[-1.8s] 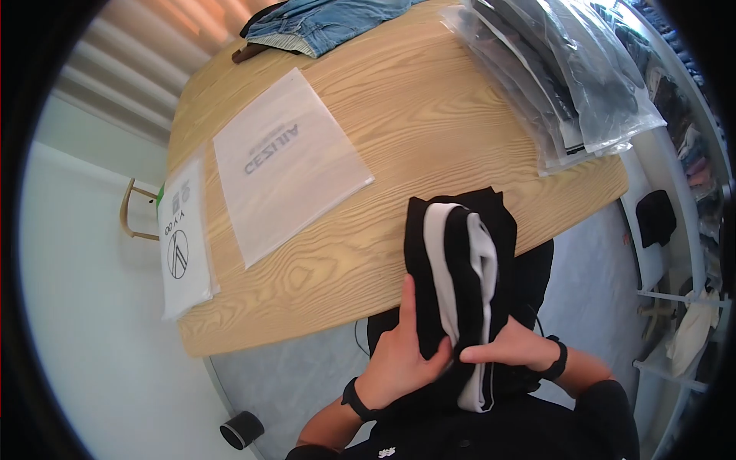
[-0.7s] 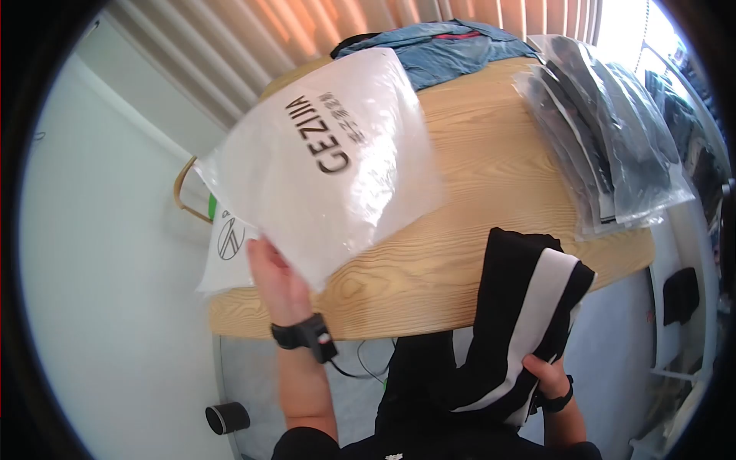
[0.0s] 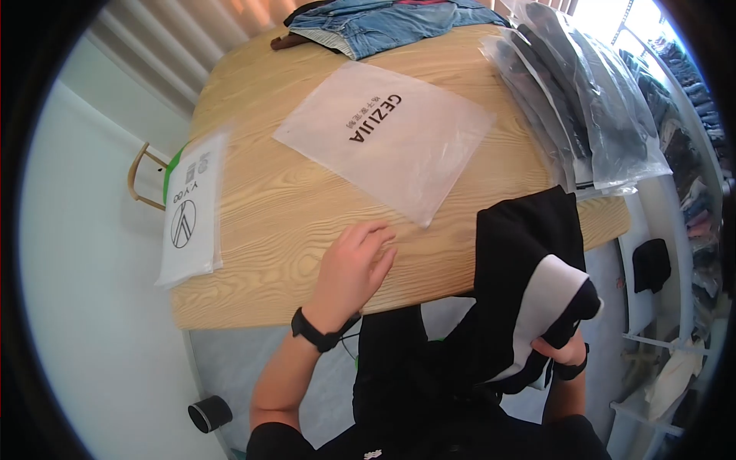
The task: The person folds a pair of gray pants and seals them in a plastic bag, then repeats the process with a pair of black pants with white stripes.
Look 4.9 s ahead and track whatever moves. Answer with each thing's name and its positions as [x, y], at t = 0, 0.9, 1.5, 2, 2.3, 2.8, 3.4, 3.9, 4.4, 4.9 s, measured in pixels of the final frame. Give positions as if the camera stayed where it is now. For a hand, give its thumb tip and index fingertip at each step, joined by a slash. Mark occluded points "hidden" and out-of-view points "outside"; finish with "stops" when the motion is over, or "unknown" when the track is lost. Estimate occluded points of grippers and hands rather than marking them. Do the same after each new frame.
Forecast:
black pants with white stripes: [531, 293] [528, 296] [484, 278] [476, 277] [454, 284] [419, 312] [463, 249] [457, 232] [451, 227] [467, 238]
clear GEZIJIA plastic bag: [385, 138] [407, 126] [381, 140] [381, 145] [410, 158] [432, 168] [443, 148] [436, 155] [489, 168] [498, 130]
left hand: [394, 254]/[393, 238] [432, 183]/[433, 180] [385, 205]/[400, 184] [388, 211]/[382, 169] [396, 218]/[395, 181] [396, 226]/[398, 203] [443, 302]/[481, 271] [472, 307]/[502, 274] [509, 364]/[539, 342] [436, 249]/[440, 210]
right hand: [535, 348]/[537, 289] [528, 349]/[537, 301] [505, 356]/[494, 297] [503, 355]/[487, 304] [492, 361]/[469, 310] [464, 373]/[441, 337] [469, 322]/[465, 285] [452, 315]/[459, 284] [456, 291]/[478, 249] [487, 261]/[472, 251]

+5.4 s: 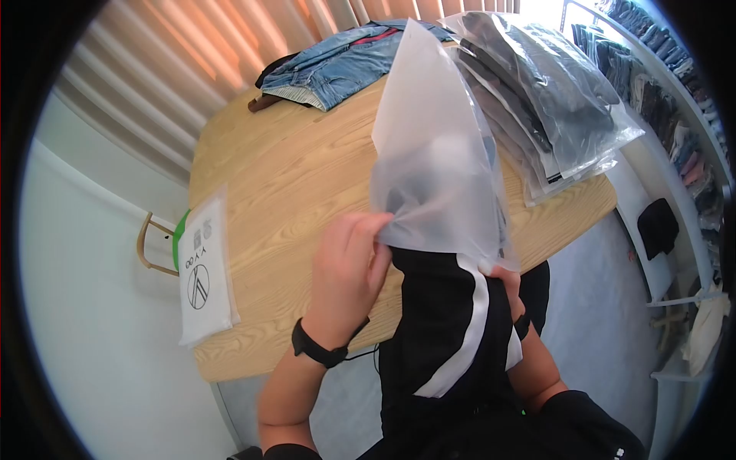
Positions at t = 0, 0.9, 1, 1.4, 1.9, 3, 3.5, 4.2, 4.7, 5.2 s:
black pants with white stripes: [446, 267] [373, 231] [373, 238] [375, 223] [384, 231] [367, 223] [371, 223] [362, 217] [359, 208] [363, 203]
clear GEZIJIA plastic bag: [439, 155] [350, 165] [341, 186] [354, 178] [364, 194] [353, 208] [356, 214] [347, 214] [341, 209] [343, 204]
left hand: [379, 245]/[386, 217] [370, 248]/[359, 230] [364, 266]/[380, 240] [412, 280]/[408, 259] [346, 270]/[343, 259] [348, 303]/[340, 284] [340, 306]/[337, 289] [362, 317]/[361, 296] [367, 308]/[371, 285] [360, 299]/[363, 275]
right hand: [481, 266]/[468, 245] [319, 187]/[353, 140] [332, 208]/[360, 162] [346, 178]/[360, 126] [366, 209]/[381, 153] [354, 219]/[374, 201] [372, 215]/[377, 178] [363, 197]/[348, 162] [358, 172]/[371, 136] [360, 179]/[376, 151]

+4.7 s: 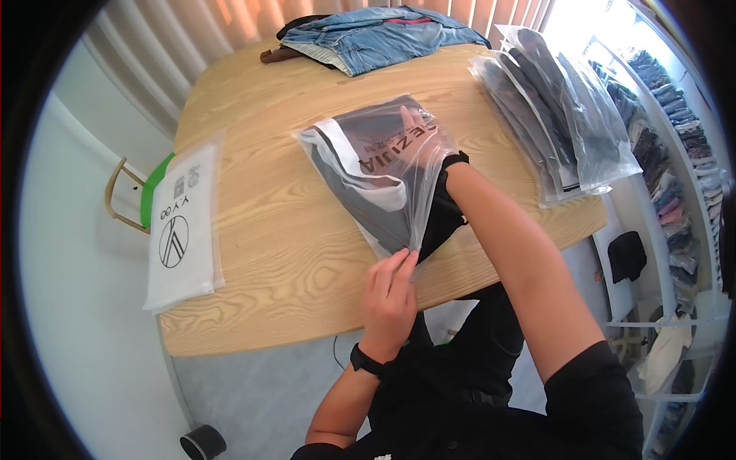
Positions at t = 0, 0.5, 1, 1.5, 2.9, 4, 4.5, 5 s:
black pants with white stripes: [382, 178] [383, 174] [382, 198] [385, 200] [396, 154] [402, 156] [409, 154] [410, 156]
clear GEZIJIA plastic bag: [377, 172] [377, 168] [382, 198] [390, 204] [407, 171] [413, 170] [418, 169] [421, 173]
left hand: [399, 280]/[414, 255] [394, 270]/[408, 244] [367, 298]/[371, 279] [359, 289]/[340, 274] [345, 259]/[339, 248] [369, 257]/[375, 274] [377, 265]/[384, 281] [386, 270]/[391, 288]
right hand: [392, 141]/[408, 109] [389, 149]/[405, 126] [410, 274]/[372, 236] [465, 244]/[446, 195] [493, 253]/[493, 247] [397, 278]/[391, 264] [400, 278]/[399, 269] [421, 287]/[409, 271]

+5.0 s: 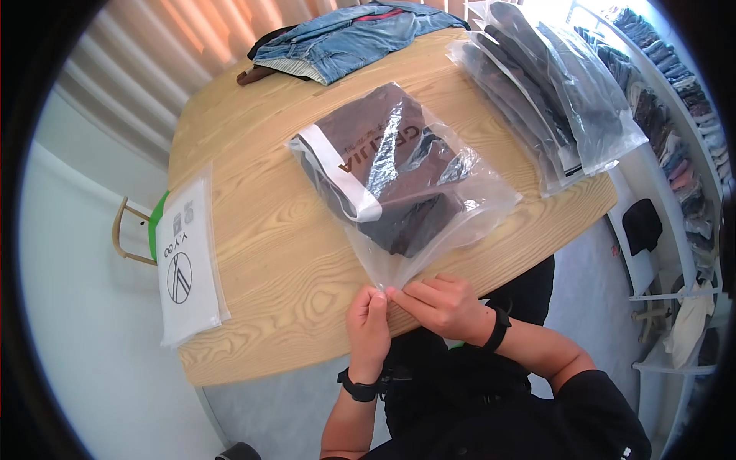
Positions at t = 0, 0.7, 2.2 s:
black pants with white stripes: [385, 167] [381, 177] [415, 275]
clear GEZIJIA plastic bag: [400, 184] [400, 192] [428, 277]
left hand: [377, 291]/[385, 308] [396, 292]/[401, 311] [462, 402]/[464, 370]
right hand: [414, 306]/[398, 291] [411, 303]/[414, 325] [481, 270]/[466, 259]

